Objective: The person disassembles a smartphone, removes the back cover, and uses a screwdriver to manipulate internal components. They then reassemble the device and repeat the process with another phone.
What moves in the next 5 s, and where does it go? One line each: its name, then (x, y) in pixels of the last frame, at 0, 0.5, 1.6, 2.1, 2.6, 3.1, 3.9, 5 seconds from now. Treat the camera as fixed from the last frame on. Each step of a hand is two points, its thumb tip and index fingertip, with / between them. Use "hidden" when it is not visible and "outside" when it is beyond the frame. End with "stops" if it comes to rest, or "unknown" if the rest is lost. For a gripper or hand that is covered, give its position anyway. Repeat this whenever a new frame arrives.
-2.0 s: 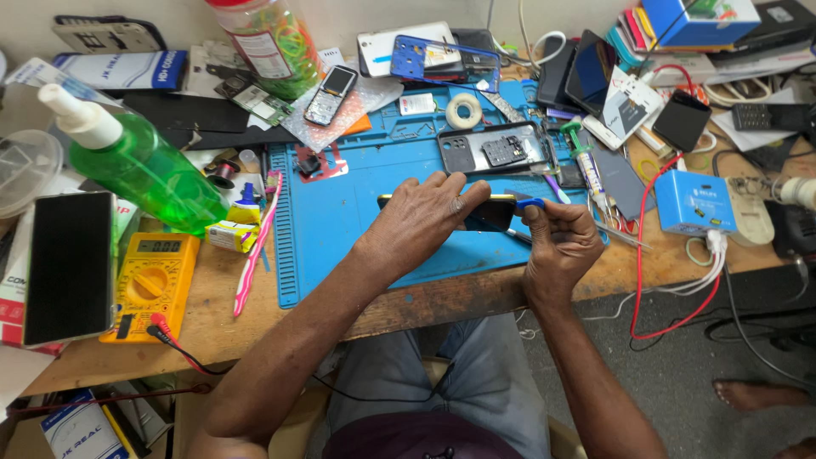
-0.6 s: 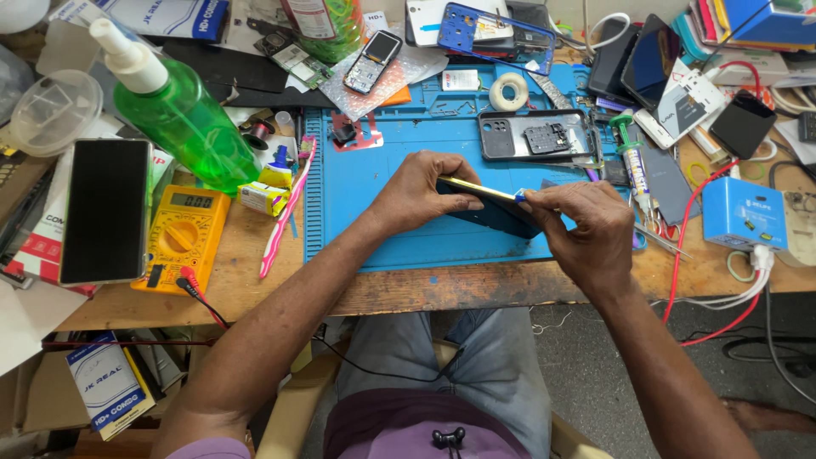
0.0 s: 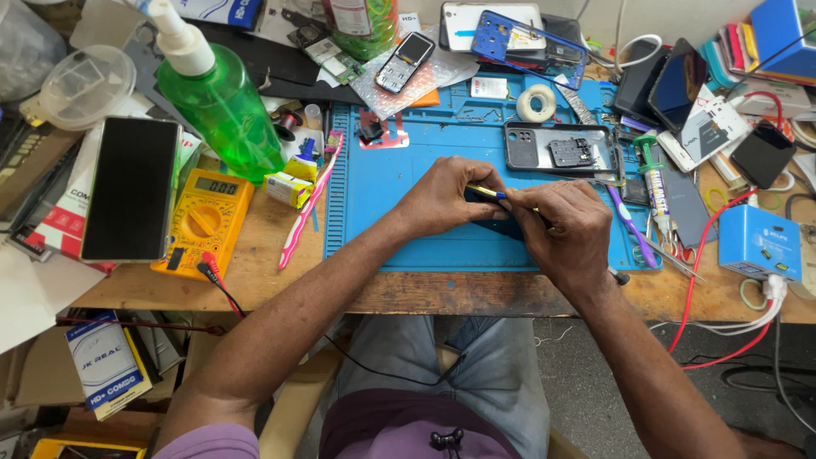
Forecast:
smartphone with exposed black battery: (501, 217) (489, 209) (489, 206) (509, 209) (525, 207) (510, 200) (503, 201) (508, 212)
yellow phone midframe: (491, 195) (491, 189) (484, 161) (511, 162) (535, 162) (512, 159) (505, 159) (514, 177)
blue plastic pry pick: (501, 196) (473, 184) (516, 172) (541, 174) (557, 173) (535, 181) (531, 179) (543, 185)
left hand: (501, 216)/(502, 198) (502, 207)/(493, 174) (505, 193)/(505, 164) (532, 200)/(523, 173) (547, 200)/(546, 172) (524, 199)/(517, 172) (523, 196)/(515, 172) (528, 218)/(522, 182)
right hand: (511, 201)/(515, 197) (483, 189)/(485, 182) (516, 180)/(531, 173) (542, 182)/(559, 176) (558, 182)/(576, 178) (533, 190)/(546, 184) (527, 186)/(541, 190) (538, 189)/(557, 194)

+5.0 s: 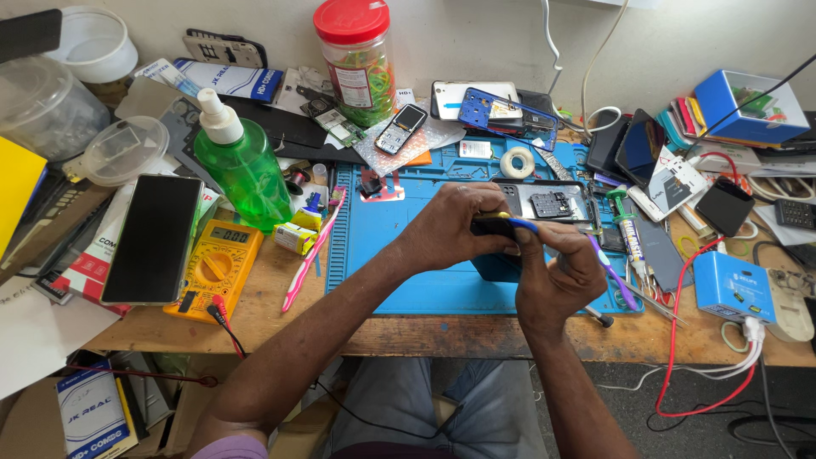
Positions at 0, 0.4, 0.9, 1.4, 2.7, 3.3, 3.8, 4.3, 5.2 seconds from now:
smartphone with exposed black battery: (496, 249) (504, 230) (504, 261) (494, 221) (472, 254) (471, 254) (471, 251) (481, 252) (481, 252)
yellow phone midframe: (500, 218) (506, 228) (505, 260) (490, 214) (471, 248) (470, 248) (472, 246) (481, 249) (481, 249)
blue plastic pry pick: (524, 224) (561, 225) hidden hidden hidden hidden hidden hidden (421, 241)
black and silver precision screwdriver: (593, 312) (593, 312) (593, 312) (593, 312) (593, 312) (593, 312) (593, 312) (570, 295) (600, 223)
left hand: (514, 253)/(507, 222) (511, 251)/(509, 226) (495, 281)/(512, 247) (427, 172)/(492, 162) (437, 169)/(501, 200) (442, 167)/(493, 200) (441, 164)/(502, 194) (449, 182)/(507, 195) (451, 185)/(504, 191)
right hand: (520, 228)/(536, 231) (562, 231)/(589, 209) (520, 312)/(505, 230) (477, 260)/(532, 208) (477, 203)/(466, 189) (470, 196)/(472, 189) (490, 170)/(486, 158) (586, 303)/(585, 288) (566, 215)/(566, 200)

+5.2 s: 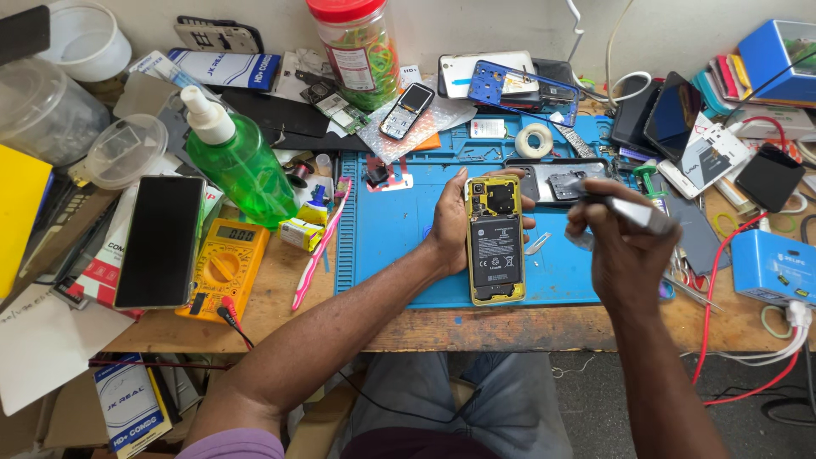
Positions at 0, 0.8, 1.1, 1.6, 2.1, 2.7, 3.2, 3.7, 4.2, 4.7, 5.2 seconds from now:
black and silver precision screwdriver: (625, 209) (519, 168) (508, 179) (493, 162) (508, 164) (502, 160) (501, 169) (506, 164) (506, 168) (529, 164) (588, 264)
left hand: (462, 168)/(520, 173) (468, 170)/(516, 189) (466, 172)/(513, 189) (460, 171)/(516, 186) (460, 173)/(513, 186) (465, 168)/(517, 183) (466, 168)/(517, 182) (467, 170)/(518, 184) (466, 169)/(518, 180) (464, 169)/(516, 174) (475, 161)/(501, 168)
right hand: (587, 199)/(587, 183) (500, 181)/(535, 138) (483, 187)/(514, 156) (487, 182)/(500, 125) (505, 157)/(514, 148) (494, 176)/(480, 140) (502, 168)/(492, 140) (498, 180)/(482, 149) (511, 167)/(506, 140) (544, 173)/(529, 152) (593, 276)/(593, 264)

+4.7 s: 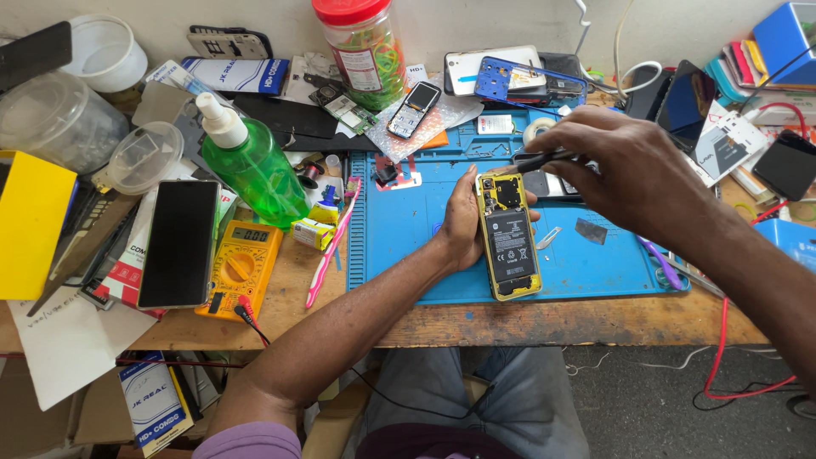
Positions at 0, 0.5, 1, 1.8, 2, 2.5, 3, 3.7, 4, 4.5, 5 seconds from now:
smartphone with exposed black battery: (507, 237) (511, 228) (522, 226) (524, 208) (522, 206) (520, 207) (521, 209) (528, 199) (530, 201) (529, 207) (537, 207)
yellow phone midframe: (507, 233) (515, 227) (521, 211) (538, 202) (537, 199) (537, 198) (539, 195) (548, 187) (550, 188) (547, 177) (551, 180)
black and silver precision screwdriver: (535, 161) (597, 260) (588, 266) (573, 277) stops
left hand: (471, 166)/(522, 171) (482, 158)/(508, 164) (506, 165)/(499, 157) (545, 218)/(516, 123) (543, 219)/(514, 122) (544, 220)/(519, 124) (544, 227)/(521, 126) (544, 230)/(541, 134) (548, 235)/(546, 142) (550, 236)/(546, 146) (546, 239)/(533, 137)
right hand: (551, 169)/(535, 148) (602, 272)/(602, 259) (526, 224)/(529, 193) (555, 197)/(554, 162) (546, 193)/(544, 147) (545, 194)/(545, 151) (544, 191)/(543, 158) (562, 212)/(564, 185) (559, 215)/(556, 167) (556, 193)/(560, 177) (557, 181)/(549, 157)

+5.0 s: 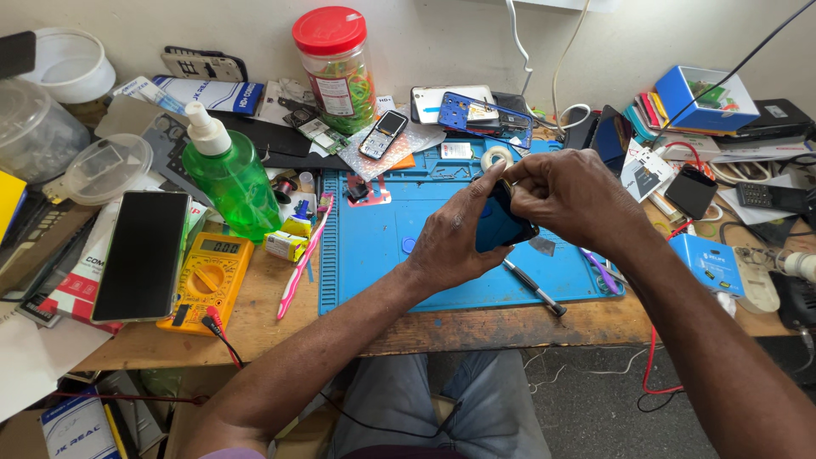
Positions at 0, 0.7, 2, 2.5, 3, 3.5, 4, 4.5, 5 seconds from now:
smartphone with exposed black battery: (502, 222) (478, 204) (440, 277) (441, 278) (437, 277) (465, 262) (482, 252) (485, 256) (476, 253)
yellow phone midframe: (513, 198) (478, 199) (436, 275) (437, 276) (433, 275) (464, 260) (506, 251) (502, 250) (492, 245)
left hand: (511, 250)/(497, 161) (475, 225)/(458, 141) (393, 300)/(411, 235) (393, 299)/(410, 237) (399, 302)/(413, 226) (453, 299)/(445, 222) (485, 289)/(499, 233) (492, 296)/(500, 240) (477, 300)/(501, 257)
right hand: (518, 198)/(510, 179) (486, 258)/(492, 183) (459, 312)/(442, 256) (457, 309)/(445, 251) (456, 314)/(440, 246) (472, 302)/(471, 230) (510, 259)/(504, 228) (520, 274)/(513, 251) (514, 285)/(507, 261)

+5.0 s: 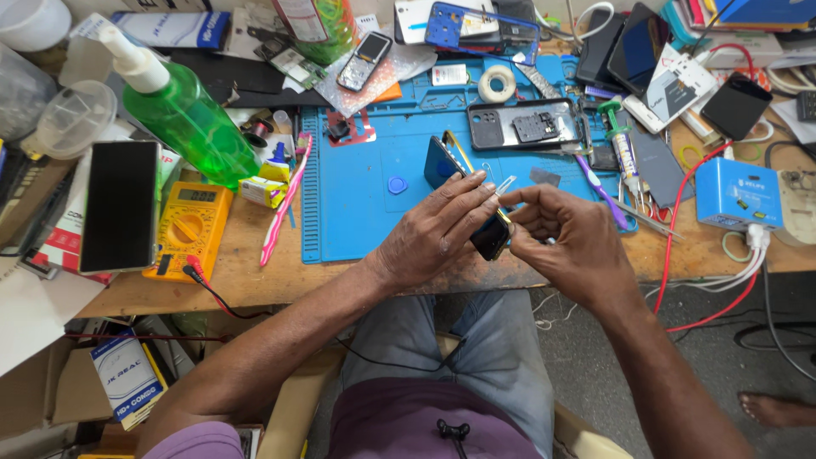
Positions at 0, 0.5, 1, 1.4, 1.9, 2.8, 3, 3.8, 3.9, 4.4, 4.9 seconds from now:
smartphone with exposed black battery: (464, 195) (466, 206) (429, 194) (429, 210) (441, 207) (441, 207) (441, 207) (436, 198) (444, 182) (428, 138) (432, 136)
yellow phone midframe: (481, 185) (469, 204) (424, 191) (425, 207) (433, 195) (551, 110) (542, 114) (537, 122) stops
left hand: (472, 247)/(496, 198) (476, 240)/(457, 165) (402, 224)/(390, 143) (380, 244)/(383, 179) (386, 236)/(380, 176) (424, 68)/(409, 40) (428, 70)/(415, 36) (400, 64)/(392, 52) (372, 51)/(378, 38) (375, 109)/(447, 95) (382, 102)/(457, 103)
right hand: (511, 230)/(504, 202) (503, 255)/(515, 160) (458, 240)/(433, 159) (468, 243)/(430, 174) (467, 225)/(449, 162) (601, 89)/(586, 103) (580, 84)/(586, 104) (467, 232)/(454, 164) (470, 218)/(467, 145) (457, 139)/(462, 90) (460, 112)/(442, 69)

